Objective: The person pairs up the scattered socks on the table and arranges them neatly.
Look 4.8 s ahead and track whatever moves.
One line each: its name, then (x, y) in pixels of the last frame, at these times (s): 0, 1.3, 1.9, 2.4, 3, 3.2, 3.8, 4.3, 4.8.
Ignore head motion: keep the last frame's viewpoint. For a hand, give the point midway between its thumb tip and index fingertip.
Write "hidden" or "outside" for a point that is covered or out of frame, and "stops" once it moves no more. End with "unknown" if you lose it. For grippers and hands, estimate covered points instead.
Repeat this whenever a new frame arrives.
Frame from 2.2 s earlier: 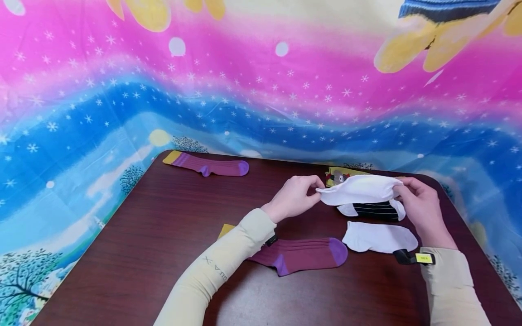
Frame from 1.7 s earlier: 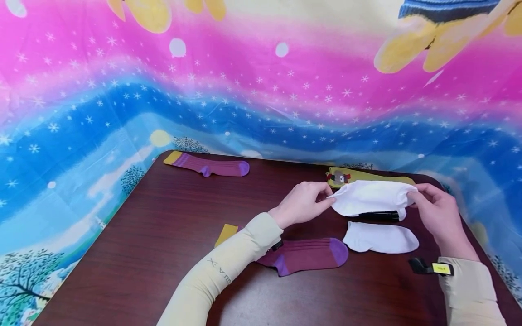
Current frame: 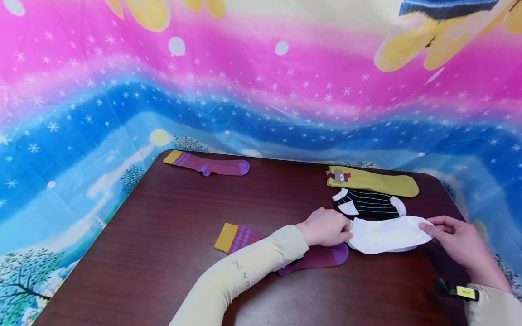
white ankle sock: (389, 234) (382, 235) (384, 236) (380, 240) stops
left hand: (349, 237) (344, 238) (345, 232) (350, 205) (343, 192) (340, 190) unknown
right hand: (427, 226) (421, 235) (425, 234) (424, 213) (407, 196) (395, 195) unknown

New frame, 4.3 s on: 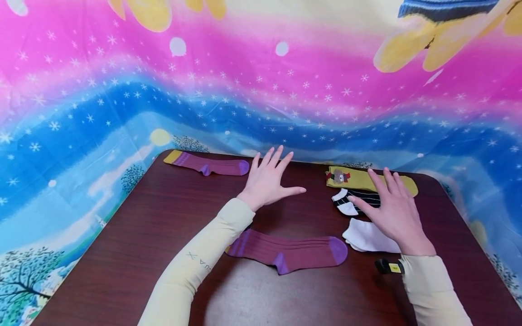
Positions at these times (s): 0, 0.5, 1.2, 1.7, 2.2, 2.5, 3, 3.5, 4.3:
left hand: (301, 170) (283, 168) unknown
right hand: (367, 184) (357, 182) (342, 186) (337, 190) (337, 199) (336, 212) (330, 229) (327, 241) (329, 249)

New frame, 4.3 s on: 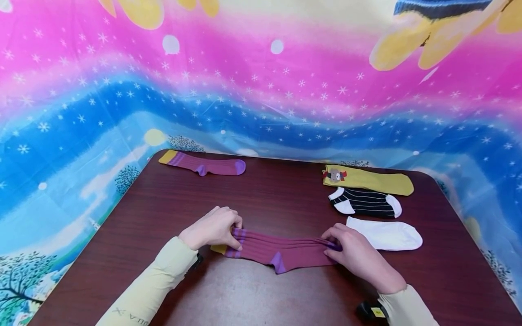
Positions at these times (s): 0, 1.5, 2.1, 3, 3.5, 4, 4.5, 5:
purple sock with mustard cuff: (280, 252) (318, 240) (362, 233) (395, 253) (397, 266) (396, 270) (397, 272) (396, 275)
left hand: (241, 244) (276, 232) (313, 227) (336, 239) (338, 254) (332, 261) (324, 260) (328, 253)
right hand: (326, 248) (371, 227) (424, 216) (462, 241) (454, 252) (442, 258) (441, 260) (439, 250)

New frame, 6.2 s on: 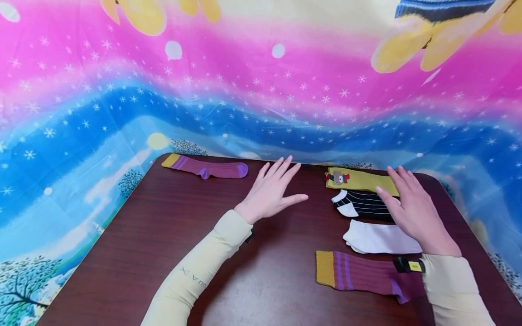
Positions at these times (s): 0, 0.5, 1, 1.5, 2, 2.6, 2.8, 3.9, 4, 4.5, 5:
purple sock with mustard cuff: (205, 168) (205, 168) (205, 168) (205, 168) (205, 168) (205, 168) (205, 168) (205, 168) (205, 168) (209, 171) (214, 184)
left hand: (306, 180) (294, 170) unknown
right hand: (388, 179) (355, 174) (338, 172) unknown

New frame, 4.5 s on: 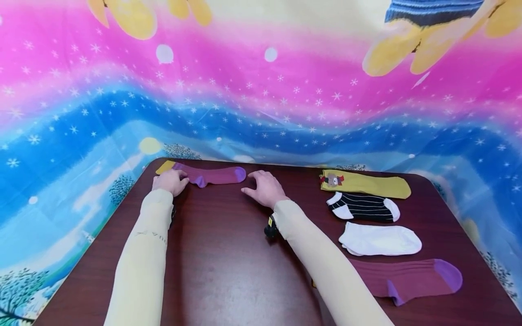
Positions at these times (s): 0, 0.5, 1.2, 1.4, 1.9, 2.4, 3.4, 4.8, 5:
purple sock with mustard cuff: (202, 176) (208, 190) (204, 190) (207, 191) (211, 194) (215, 197) (214, 199) (242, 193) (249, 189)
left hand: (189, 177) (188, 189) (180, 178) (179, 180) (178, 191) (171, 192) (175, 183) (195, 161) (200, 159)
right hand: (248, 183) (249, 185) (246, 183) (246, 183) (246, 187) (249, 190) (247, 193) (262, 175) (270, 172)

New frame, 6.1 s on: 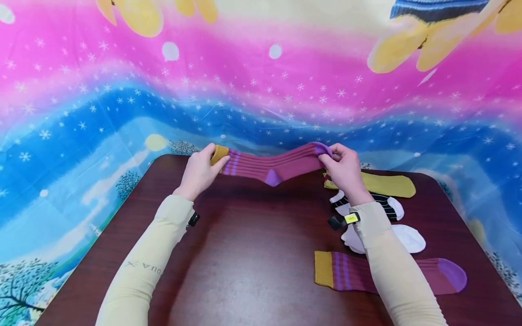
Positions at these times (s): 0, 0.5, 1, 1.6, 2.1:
purple sock with mustard cuff: (273, 169) (281, 171) (292, 178) (312, 184) (327, 189)
left hand: (225, 158) (231, 162) (242, 167) (264, 166) (276, 172)
right hand: (324, 154) (336, 159) (350, 171) (374, 173) (395, 177)

